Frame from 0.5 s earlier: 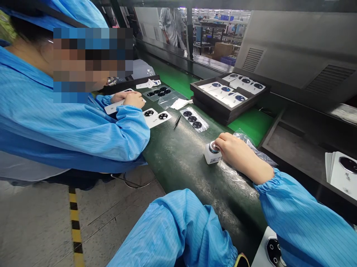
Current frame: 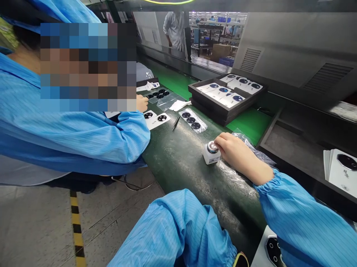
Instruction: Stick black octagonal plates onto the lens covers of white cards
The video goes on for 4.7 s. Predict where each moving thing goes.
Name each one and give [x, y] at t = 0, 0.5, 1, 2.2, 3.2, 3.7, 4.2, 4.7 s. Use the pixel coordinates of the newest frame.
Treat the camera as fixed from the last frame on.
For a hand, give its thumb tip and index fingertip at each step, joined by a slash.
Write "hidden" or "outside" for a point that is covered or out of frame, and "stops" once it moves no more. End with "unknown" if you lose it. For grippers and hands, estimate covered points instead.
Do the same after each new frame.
crumpled white wiping cloth: [215, 145] [333, 214] outside outside outside outside outside outside
right hand: [219, 144]/[215, 149] [321, 205]/[316, 210] outside outside outside outside outside outside

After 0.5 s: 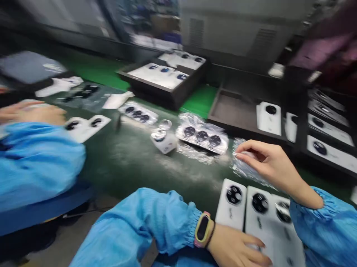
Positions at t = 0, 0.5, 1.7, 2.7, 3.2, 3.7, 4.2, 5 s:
crumpled white wiping cloth: [244, 155] [317, 227] [293, 218] [322, 226] [315, 221] [293, 213] [285, 208] [288, 211]
left hand: [251, 239]/[252, 225] outside [289, 266]/[293, 260] outside/[296, 261] outside/[294, 264] [291, 266]/[292, 259] outside/[291, 260] outside/[290, 259]
right hand: [236, 151]/[237, 157] [314, 221]/[306, 222] [297, 219]/[287, 215] [317, 221]/[314, 222] [308, 218]/[308, 218] [288, 209]/[284, 207] [289, 214]/[281, 205] [288, 210]/[280, 204]

